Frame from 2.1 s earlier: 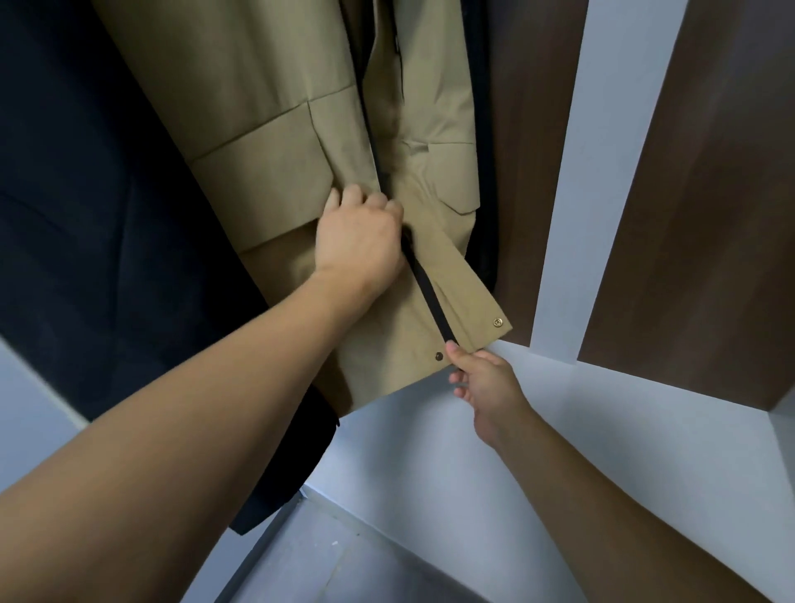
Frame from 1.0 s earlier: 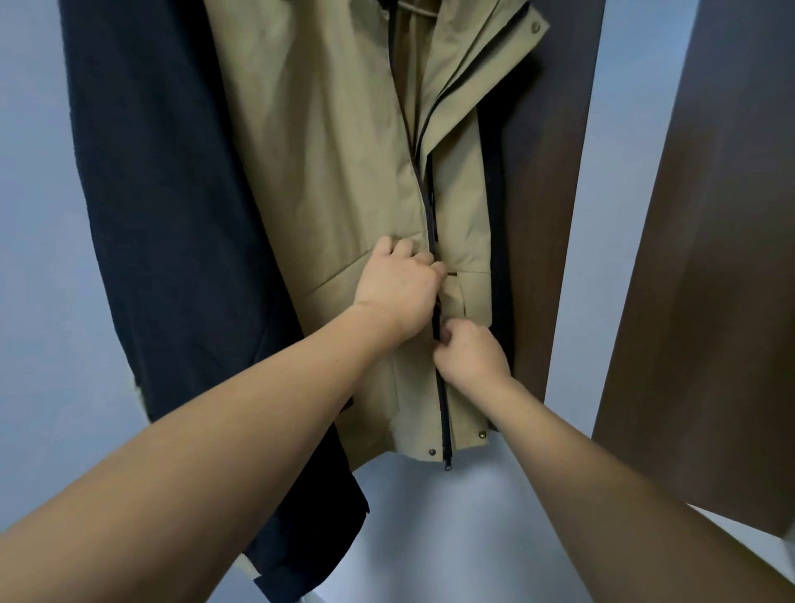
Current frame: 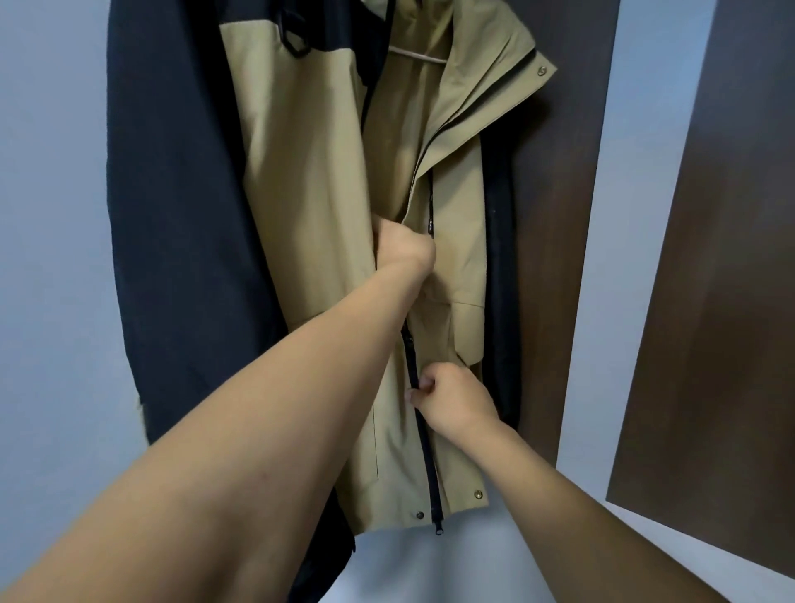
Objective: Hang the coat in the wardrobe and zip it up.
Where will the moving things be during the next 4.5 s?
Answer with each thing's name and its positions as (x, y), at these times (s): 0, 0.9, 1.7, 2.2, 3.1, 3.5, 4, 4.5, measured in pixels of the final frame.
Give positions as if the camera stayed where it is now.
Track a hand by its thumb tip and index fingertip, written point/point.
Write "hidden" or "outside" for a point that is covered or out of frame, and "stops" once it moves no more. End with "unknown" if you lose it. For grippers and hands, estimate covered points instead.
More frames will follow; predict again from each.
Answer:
khaki and black jacket: (342, 236) (365, 239) (359, 249) (364, 261) (374, 241) (373, 244) (367, 235) (356, 238)
left hand: (420, 239)/(383, 226) (440, 340)/(419, 335) (427, 235)/(419, 242) (409, 142)/(409, 140) (436, 11)/(431, 9) outside outside outside
right hand: (406, 385)/(422, 398) (430, 389)/(441, 406) (418, 348)/(436, 366) (422, 283)/(434, 295) (424, 133)/(443, 135) (428, 65)/(438, 82) (428, 46)/(447, 70) outside

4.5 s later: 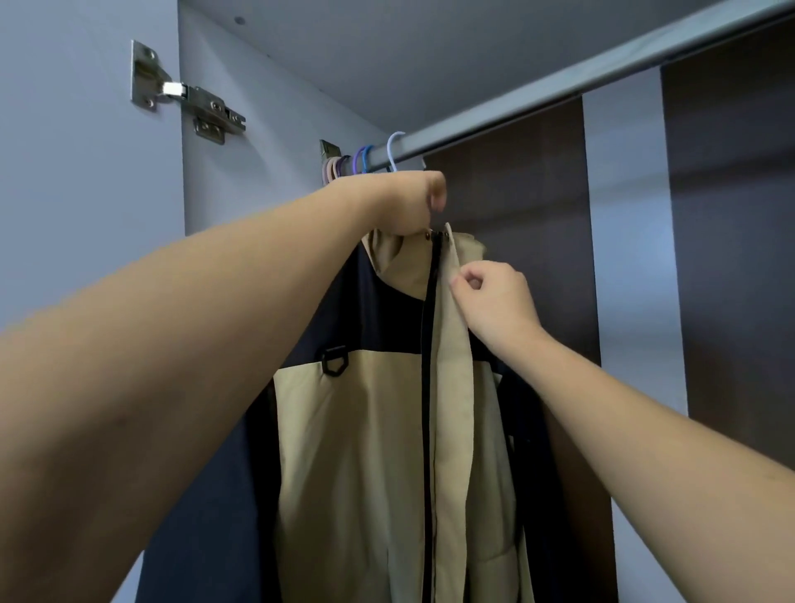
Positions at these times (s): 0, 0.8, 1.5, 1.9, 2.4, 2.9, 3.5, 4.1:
khaki and black jacket: (366, 522) (364, 519) (389, 545) (356, 566) (335, 578) outside outside outside
left hand: (412, 212)/(433, 212) (428, 230)/(410, 231) (440, 349)/(443, 301) outside/(434, 572) outside outside outside outside
right hand: (460, 275)/(464, 302) (429, 321)/(433, 299) (454, 405)/(453, 380) outside/(480, 582) outside outside outside outside

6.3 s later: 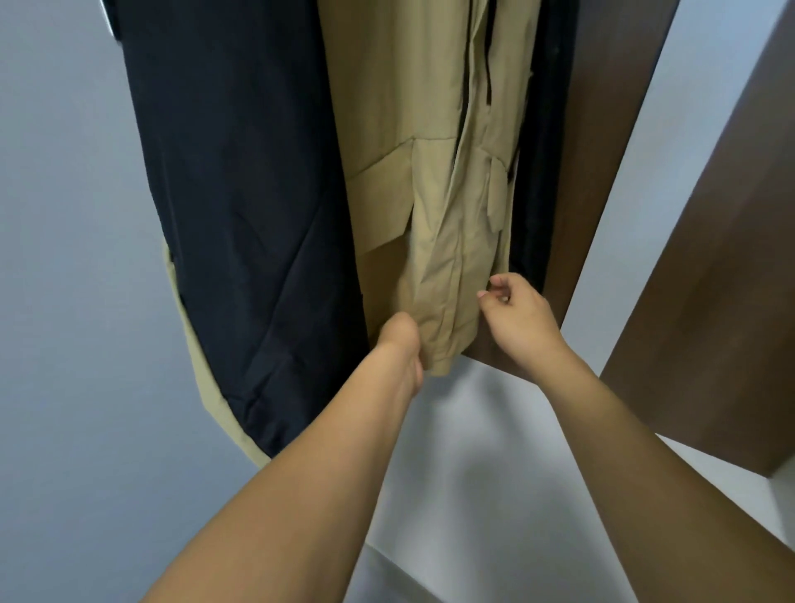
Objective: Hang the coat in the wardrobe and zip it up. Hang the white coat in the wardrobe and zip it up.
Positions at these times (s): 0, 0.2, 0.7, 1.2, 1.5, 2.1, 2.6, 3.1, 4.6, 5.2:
khaki and black jacket: (379, 99) (386, 88) (392, 128) (428, 194) stops
left hand: (412, 326)/(429, 323) (425, 276)/(443, 286) (461, 49)/(476, 117) unknown
right hand: (480, 286)/(489, 274) (496, 260)/(504, 247) (542, 99)/(551, 103) unknown

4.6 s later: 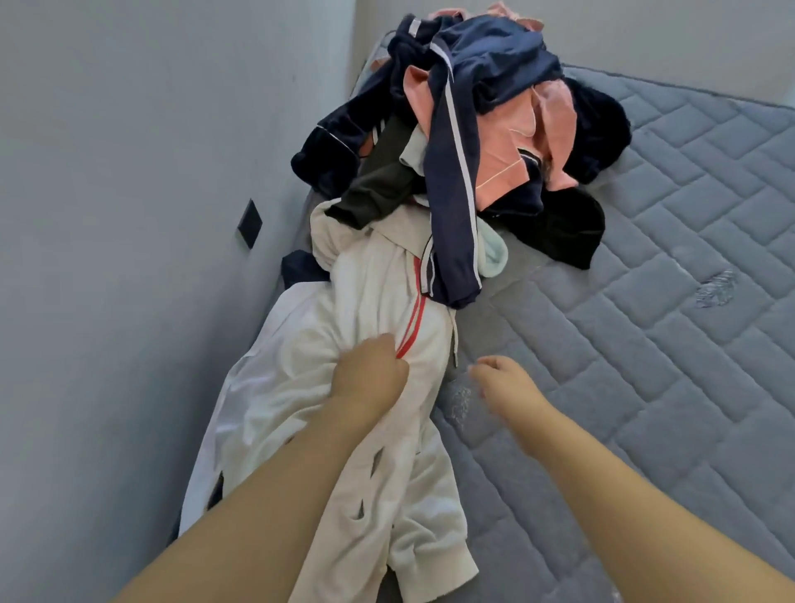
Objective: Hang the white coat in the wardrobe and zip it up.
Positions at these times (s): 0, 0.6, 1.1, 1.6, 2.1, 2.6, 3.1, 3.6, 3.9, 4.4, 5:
white zip hoodie with red stripes: (373, 398) (379, 422) (373, 411) (387, 410) outside hidden hidden hidden hidden hidden hidden
left hand: (385, 358)/(387, 362) (368, 335)/(372, 330) (298, 336)/(306, 329) (359, 363)/(365, 338) unknown
right hand: (468, 367)/(472, 364) (454, 403)/(474, 412) (481, 393)/(465, 369) (444, 328)/(445, 324) unknown

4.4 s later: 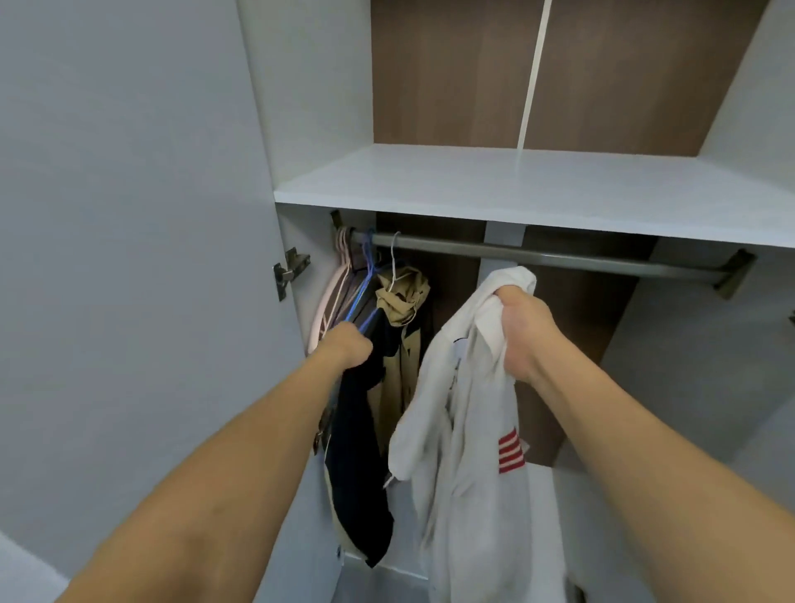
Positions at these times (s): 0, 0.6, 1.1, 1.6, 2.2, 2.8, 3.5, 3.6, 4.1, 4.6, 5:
white zip hoodie with red stripes: (472, 435) (439, 365) (456, 401) (484, 430) (507, 433) (533, 419) (549, 460) (537, 465) (517, 458) (489, 443) (447, 406)
blue clothes hanger: (363, 292) (371, 268) (366, 281) (433, 347) (471, 373) (523, 304) (569, 332) (561, 345) (504, 300) (490, 309) (431, 276)
left hand: (360, 345)/(357, 348) (368, 289)/(366, 290) (348, 311)/(343, 317) (397, 352)/(382, 372) (451, 377)/(449, 396) (479, 411)/(457, 409) (424, 354)/(435, 357) (413, 333)/(424, 344) (488, 300)/(498, 306) (484, 327)/(476, 327) (429, 300)/(421, 286)
right hand: (494, 286)/(499, 297) (474, 276)/(471, 287) (467, 282)/(475, 287) (505, 287)/(510, 289) (502, 303)/(484, 310) (552, 277)/(557, 294) (610, 311)/(615, 329) (600, 325)/(611, 344) (527, 318)/(532, 343) (509, 303)/(503, 319) (470, 283)/(469, 288)

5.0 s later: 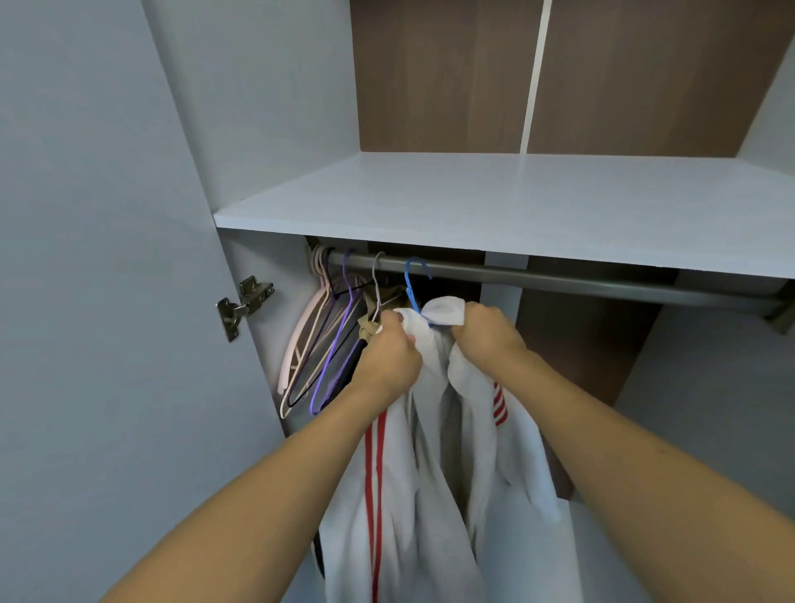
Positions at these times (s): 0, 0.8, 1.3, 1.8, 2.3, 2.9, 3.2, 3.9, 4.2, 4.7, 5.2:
white zip hoodie with red stripes: (429, 472) (418, 425) (394, 409) (397, 426) (394, 428) (392, 451) (389, 467) (390, 488) (393, 491) stops
blue clothes hanger: (415, 305) (421, 271) (421, 271) hidden hidden hidden hidden hidden hidden hidden hidden
left hand: (407, 339)/(399, 321) (407, 322)/(408, 304) (419, 422)/(416, 391) (429, 504)/(417, 495) (445, 506)/(438, 501) (430, 524)/(432, 526) (429, 534)/(428, 534) (428, 541)/(426, 535) (431, 541)/(426, 529) (434, 543)/(432, 531) (434, 545)/(435, 553)
right hand: (457, 318)/(459, 321) (439, 343)/(440, 333) (440, 391)/(440, 379) (451, 465)/(450, 460) (461, 507)/(464, 504) (465, 541)/(457, 539) (450, 553)/(446, 548) (437, 547)/(437, 546) stops

